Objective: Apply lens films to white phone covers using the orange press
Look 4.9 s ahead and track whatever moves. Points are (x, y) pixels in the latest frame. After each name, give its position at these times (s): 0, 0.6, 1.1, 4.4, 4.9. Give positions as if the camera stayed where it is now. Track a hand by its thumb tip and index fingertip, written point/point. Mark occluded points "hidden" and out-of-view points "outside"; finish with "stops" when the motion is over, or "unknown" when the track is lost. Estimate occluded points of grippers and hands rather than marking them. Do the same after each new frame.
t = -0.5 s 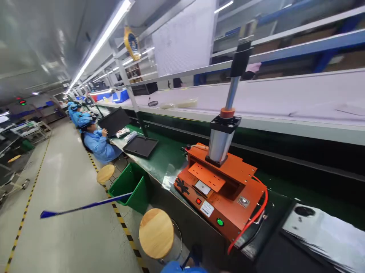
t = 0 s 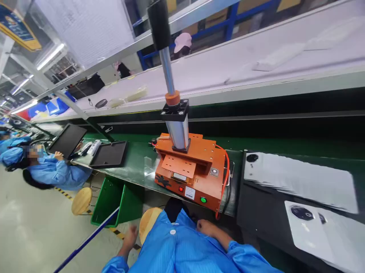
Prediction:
white phone cover: (180, 177) (180, 177) (180, 177) (294, 212) (292, 215)
left hand: (142, 221)/(139, 219) (142, 173)/(142, 172) (139, 172)/(141, 172) unknown
right hand: (192, 228)/(197, 231) (172, 210)/(172, 213) (182, 206)/(181, 208) (280, 202)/(296, 207) (245, 197)/(246, 196)

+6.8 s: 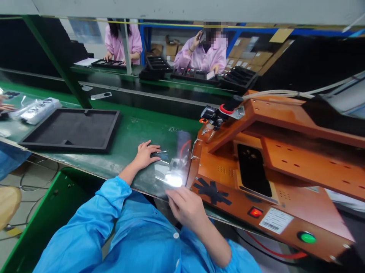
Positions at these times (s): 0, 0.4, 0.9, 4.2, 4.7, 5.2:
white phone cover: (102, 96) (102, 96) (102, 96) (137, 109) (136, 106) (137, 150)
left hand: (159, 159)/(161, 151) (158, 158)/(159, 154) (156, 157)/(159, 155) (133, 108)/(132, 104) (138, 105)/(135, 102) (129, 146)/(133, 146)
right hand: (171, 193)/(166, 192) (159, 152)/(160, 153) (158, 154)/(158, 155) unknown

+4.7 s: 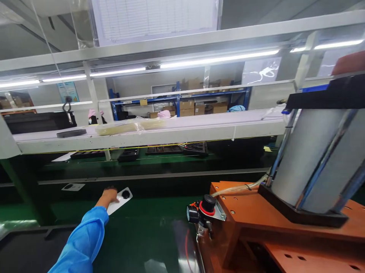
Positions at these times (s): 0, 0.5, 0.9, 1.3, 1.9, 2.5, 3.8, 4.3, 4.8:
white phone cover: (120, 200) outside outside outside outside outside outside outside outside
left hand: (122, 197)/(119, 193) outside outside outside outside outside outside outside outside

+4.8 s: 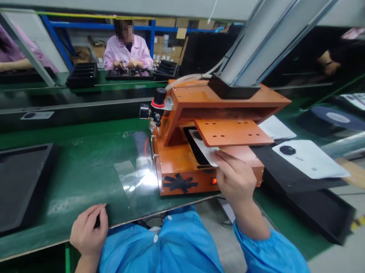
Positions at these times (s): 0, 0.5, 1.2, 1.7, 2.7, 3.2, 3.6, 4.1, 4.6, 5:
white phone cover: (206, 149) (201, 145) (206, 149) (207, 171) stops
clear film backing sheet: (127, 178) (127, 178) (127, 178) (127, 178) (127, 178) (127, 178) (127, 178) (118, 227) (142, 207) (143, 205)
left hand: (103, 207)/(105, 206) (105, 207)/(106, 206) (105, 205)/(106, 205) (151, 191)/(147, 177) (175, 183)/(158, 162) (117, 174)/(116, 166) (129, 204)/(131, 225) (110, 196)/(113, 191) (135, 216)/(131, 203) (138, 210)/(138, 203)
right hand: (223, 165)/(209, 155) (215, 162)/(202, 151) (194, 132)/(191, 124) (223, 153)/(220, 147) (246, 178)/(257, 174) unknown

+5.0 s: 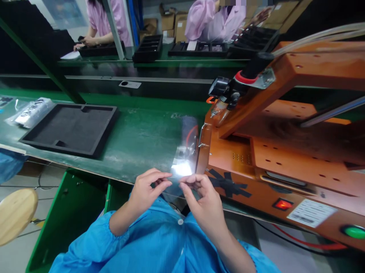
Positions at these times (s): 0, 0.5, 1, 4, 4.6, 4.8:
white phone cover: (130, 84) (130, 84) (130, 84) (155, 73) (167, 74) (147, 141)
clear film backing sheet: (175, 180) (169, 184) (166, 186) hidden hidden hidden
left hand: (170, 181)/(172, 176) (168, 185)/(168, 185) (165, 190)/(166, 188) (156, 90)/(149, 91) (145, 103)/(147, 103) (134, 150)/(137, 149)
right hand: (183, 183)/(186, 183) (176, 185)/(171, 179) (175, 190)/(170, 186) unknown

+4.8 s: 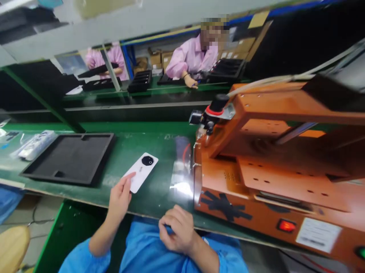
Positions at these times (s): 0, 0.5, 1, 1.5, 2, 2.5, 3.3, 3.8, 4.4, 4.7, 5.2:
white phone cover: (140, 172) (156, 199) (157, 197) (155, 199) (157, 201) (157, 201) stops
small clear lens film: hidden (160, 183) (158, 182) (156, 181) (148, 189) (149, 191) (156, 186) (156, 186) (156, 186) (155, 186) hidden
left hand: (132, 176)/(135, 174) (156, 233)/(156, 214) (166, 229)/(159, 203) (154, 224)/(151, 204) (142, 198)/(142, 201) (143, 198)/(143, 198) (164, 228)/(157, 203) (164, 228)/(157, 204) (164, 228)/(157, 204) (163, 228)/(157, 204) (150, 223)/(152, 204)
right hand: (165, 222)/(162, 228) (162, 180)/(164, 185) (161, 178)/(164, 184) (161, 178)/(164, 184) (153, 191)/(150, 188) (153, 193)/(155, 199) (159, 182)/(161, 187) (160, 182)/(162, 186) (160, 182)/(162, 186) (161, 181)/(163, 187) (161, 223)/(160, 204)

